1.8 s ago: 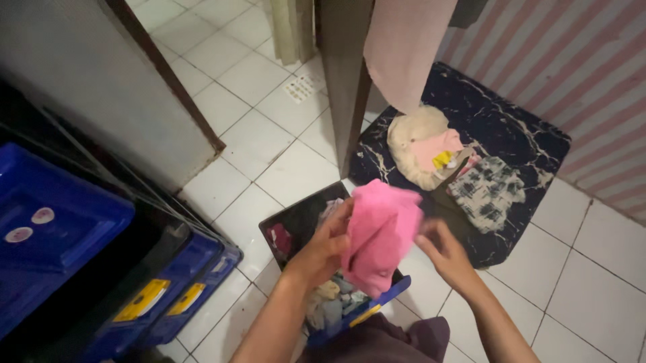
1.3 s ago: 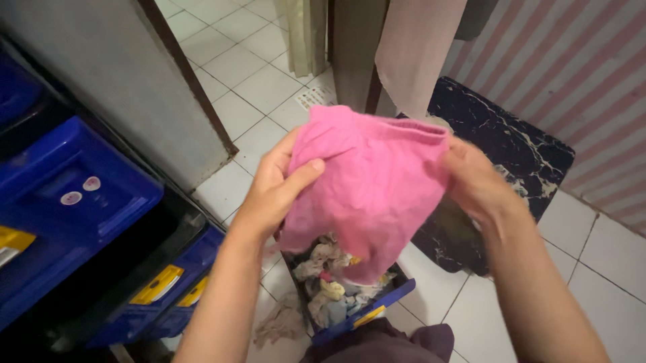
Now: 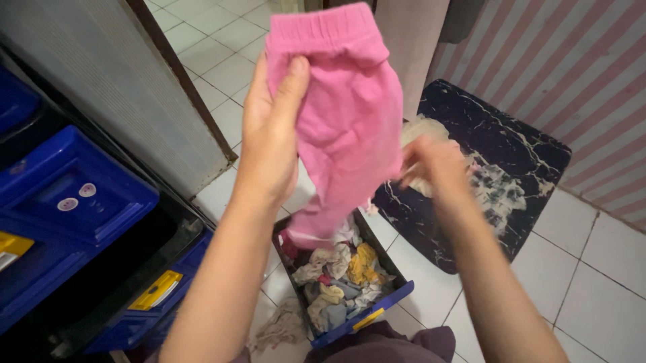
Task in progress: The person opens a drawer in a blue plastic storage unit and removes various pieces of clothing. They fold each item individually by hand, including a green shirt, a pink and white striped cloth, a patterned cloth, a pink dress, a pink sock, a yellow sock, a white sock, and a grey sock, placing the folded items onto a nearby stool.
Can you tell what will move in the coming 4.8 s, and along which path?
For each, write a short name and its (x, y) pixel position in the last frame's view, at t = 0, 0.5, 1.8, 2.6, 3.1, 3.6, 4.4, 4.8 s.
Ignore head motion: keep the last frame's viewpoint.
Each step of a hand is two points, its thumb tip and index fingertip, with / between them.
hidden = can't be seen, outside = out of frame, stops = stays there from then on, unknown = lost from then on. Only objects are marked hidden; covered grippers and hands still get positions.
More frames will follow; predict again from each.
pink baby pants: (338, 126) (331, 114) (369, 203) (360, 195) (364, 210) (387, 194) (439, 166) (390, 203)
left hand: (298, 64)/(307, 33) (250, 4)/outside (260, 111)/(310, 122) (329, 194)/(341, 154) (319, 230)/(340, 199) (365, 246)/(372, 225) (347, 243)/(362, 229) (336, 212)/(370, 215)
right hand: (417, 138)/(404, 157) (392, 157)/(391, 112) (401, 192)/(367, 156) (426, 175)/(365, 182) (425, 163)/(426, 131) (426, 134)/(427, 122) (518, 104)/(507, 90) (420, 217)/(408, 196)

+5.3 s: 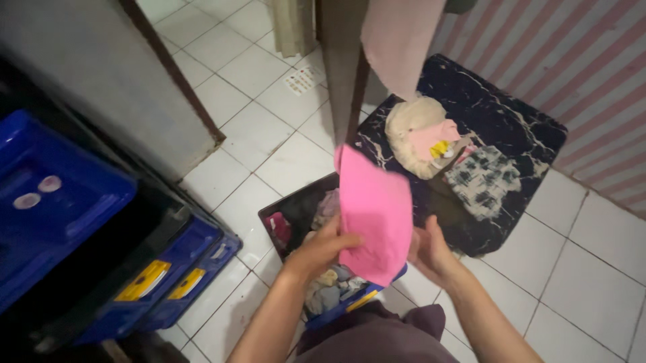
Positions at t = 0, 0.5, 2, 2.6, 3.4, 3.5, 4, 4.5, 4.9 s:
pink baby pants: (373, 217) (408, 198) (420, 133) stops
small light blue cloth: hidden hidden (317, 253) (263, 319) (290, 318) (289, 317) (323, 218) (383, 242) (406, 261)
small beige cloth: (274, 302) (274, 302) (274, 302) (274, 302) (296, 337) (292, 342) (311, 205) hidden hidden
bunch of pale yellow and white cloths: (326, 279) (326, 279) (326, 279) (319, 273) (325, 269) (334, 243) (379, 253) (400, 277) (416, 276)
left hand: (359, 239)/(361, 215) (333, 257)/(331, 245) (296, 290)/(302, 287) (257, 318)/(257, 318) (287, 314)/(284, 311) (279, 310)/(277, 306) (312, 224)/(302, 210) (385, 255)/(386, 253) (362, 280)/(355, 274)
right hand: (423, 217)/(387, 222) (418, 204)/(419, 181) (332, 249)/(320, 242) (328, 285)/(322, 276) (338, 259)/(327, 257) (363, 246)/(341, 245) (370, 230)/(363, 222) (416, 247)/(406, 238) (424, 260)/(429, 248)

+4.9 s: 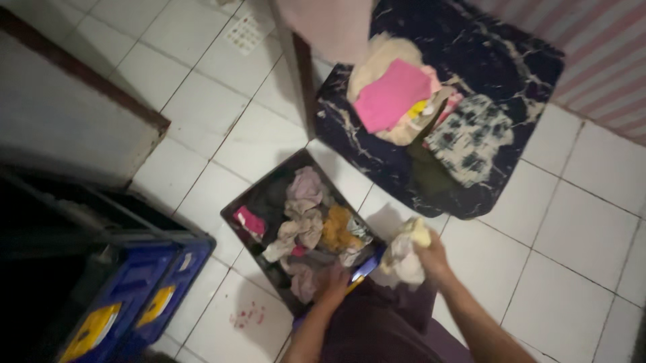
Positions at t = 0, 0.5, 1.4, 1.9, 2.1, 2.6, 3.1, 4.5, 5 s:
yellow printed baby pants: (338, 228) (338, 228) (422, 232) (454, 304) (371, 303) (355, 255) (353, 256) (389, 270) (420, 226)
small light blue cloth: (394, 245) (395, 210) stops
bunch of pale yellow and white cloths: (407, 252) (412, 226) stops
left hand: (348, 271)/(341, 262) (301, 317)/(296, 309) (347, 243)/(358, 239) outside (323, 309)/(315, 264) (273, 284)/(270, 272) (222, 306)/(211, 302) (316, 299)/(292, 295) (359, 305)/(351, 266)
right hand: (413, 243)/(418, 226) (360, 237)/(356, 227) outside (466, 292)/(383, 268) (424, 301)/(346, 258) (437, 229)/(430, 212) (483, 253)/(478, 239) (375, 263)/(389, 247) (493, 198)/(522, 191)

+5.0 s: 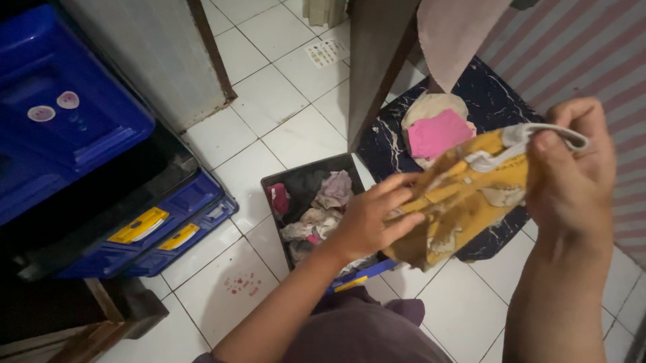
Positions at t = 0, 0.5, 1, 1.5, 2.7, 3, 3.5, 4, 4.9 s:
yellow printed baby pants: (464, 197) (465, 190) (413, 177) (382, 193) (385, 236) (377, 173) (387, 257) (446, 233) (505, 191)
left hand: (420, 220)/(418, 197) (387, 234)/(385, 217) (309, 179)/(316, 175) (283, 148)/(297, 145) (350, 188)/(364, 171) (358, 190)/(367, 177) (383, 244)/(391, 235) (375, 220)/(378, 213) (310, 270)/(315, 265)
right hand: (548, 135)/(562, 141) (589, 134)/(572, 147) (480, 181)/(505, 139) (457, 168)/(426, 141) (431, 123)/(415, 148) (415, 168)/(406, 155) (394, 269)/(389, 217) (459, 242)/(451, 225) (369, 248)/(372, 246)

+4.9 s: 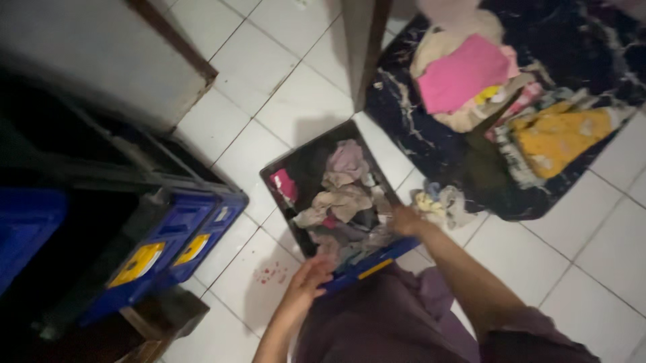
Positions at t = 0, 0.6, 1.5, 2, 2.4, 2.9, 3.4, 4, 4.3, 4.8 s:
cream printed pants with pink cuffs: (336, 205) (336, 205) (336, 205) (336, 205) (331, 198) (332, 209) (359, 234) (462, 312) (430, 316) (362, 296)
small off-white garment: (382, 220) (372, 208) (425, 228) (494, 200) (481, 245) stops
pale pinkish-white cloth: hidden (332, 204) (343, 198) (438, 191) (444, 209) stops
small crumpled white printed cloth: hidden hidden hidden hidden hidden (285, 217) (291, 247) stops
left hand: (318, 269)/(324, 260) (309, 270)/(313, 262) (326, 206)/(343, 195) (331, 273)/(331, 257) (328, 309)/(324, 297) (330, 267)/(328, 255) (347, 231)/(356, 187) (306, 264)/(305, 225) (314, 306)/(319, 275) (294, 276)/(303, 244)
right hand: (389, 218)/(392, 215) (397, 199)/(384, 192) (436, 228)/(430, 189) (458, 203)/(449, 189) (345, 206)/(339, 198) (373, 186)/(365, 174) (423, 247)/(427, 207) (621, 190)/(586, 168) outside (609, 198)/(556, 159)

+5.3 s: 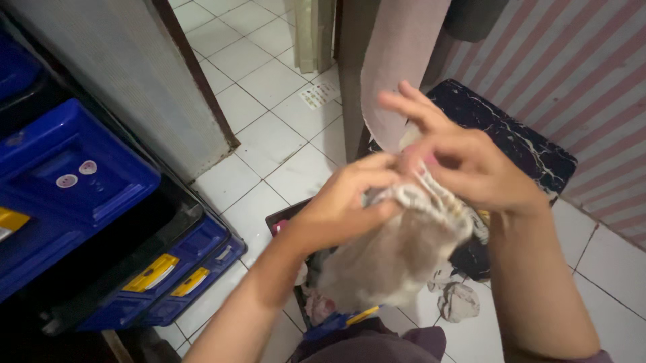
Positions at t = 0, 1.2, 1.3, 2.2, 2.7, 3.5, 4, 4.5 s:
cream printed pants with pink cuffs: (399, 242) (344, 174) (343, 171) (354, 217) (358, 218) (335, 250) (389, 231) (540, 165)
left hand: (401, 205)/(416, 193) (306, 157)/(314, 146) (304, 161)/(312, 146) (340, 215)/(352, 213) (354, 213)/(360, 200) (272, 196)/(292, 189) (342, 242)/(349, 241) (331, 274)/(338, 271)
right hand: (428, 173)/(428, 169) (426, 166)/(426, 144) (427, 174)/(433, 153) (385, 192)/(389, 174) (376, 223)/(367, 197) (364, 234)/(346, 224) (431, 220)/(420, 219) (498, 198)/(509, 182)

